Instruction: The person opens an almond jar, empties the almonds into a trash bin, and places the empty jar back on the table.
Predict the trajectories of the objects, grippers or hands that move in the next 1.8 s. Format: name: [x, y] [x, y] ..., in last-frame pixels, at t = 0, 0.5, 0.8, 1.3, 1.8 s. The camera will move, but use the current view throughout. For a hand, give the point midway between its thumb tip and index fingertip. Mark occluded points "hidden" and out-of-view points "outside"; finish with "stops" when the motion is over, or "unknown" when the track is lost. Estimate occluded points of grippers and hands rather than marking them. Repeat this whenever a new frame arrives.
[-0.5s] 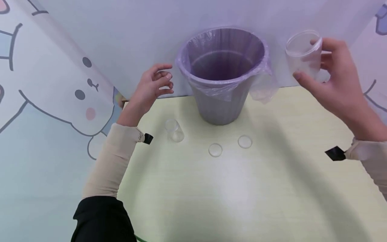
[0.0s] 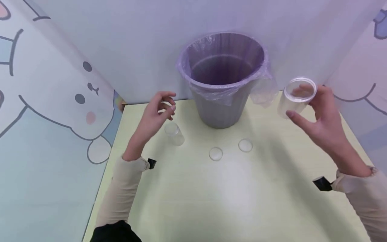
clear plastic jar: [297, 97] [270, 124] [255, 129] [238, 135] [232, 135]
left hand: [174, 100] [180, 130] [178, 141] [177, 148] [175, 150]
right hand: [300, 99] [273, 126] [258, 130] [240, 136] [235, 137]

